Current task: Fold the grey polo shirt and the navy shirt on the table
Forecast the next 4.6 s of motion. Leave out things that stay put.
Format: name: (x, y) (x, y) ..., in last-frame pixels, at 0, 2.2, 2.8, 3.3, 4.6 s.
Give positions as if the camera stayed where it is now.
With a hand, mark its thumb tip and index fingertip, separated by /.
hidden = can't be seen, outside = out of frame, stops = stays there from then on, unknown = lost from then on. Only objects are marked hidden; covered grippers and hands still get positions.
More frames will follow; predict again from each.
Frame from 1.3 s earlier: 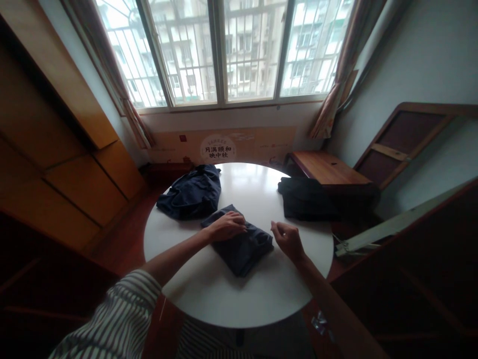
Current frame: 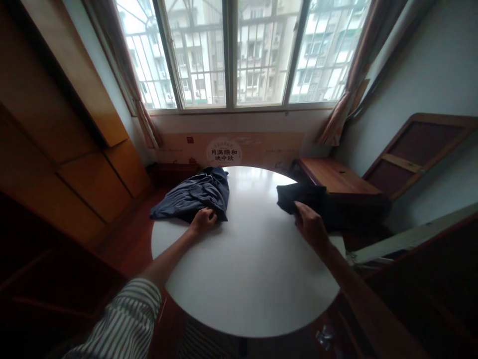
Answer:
black garment: (310, 199) (189, 212) stops
black garment: hidden (299, 211) (275, 241) (240, 194) hidden
right hand: (293, 214)/(288, 208) (291, 224)/(285, 224) (294, 243)/(283, 241) (293, 239)/(290, 237) (274, 245)/(274, 246)

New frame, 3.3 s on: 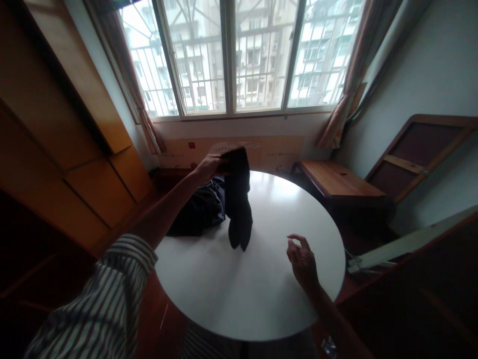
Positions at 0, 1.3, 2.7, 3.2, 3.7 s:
black garment: (238, 197) hidden (237, 215) (238, 215) (240, 204)
right hand: (290, 242)/(288, 240) (273, 248)/(273, 249) (251, 213)/(258, 195) unknown

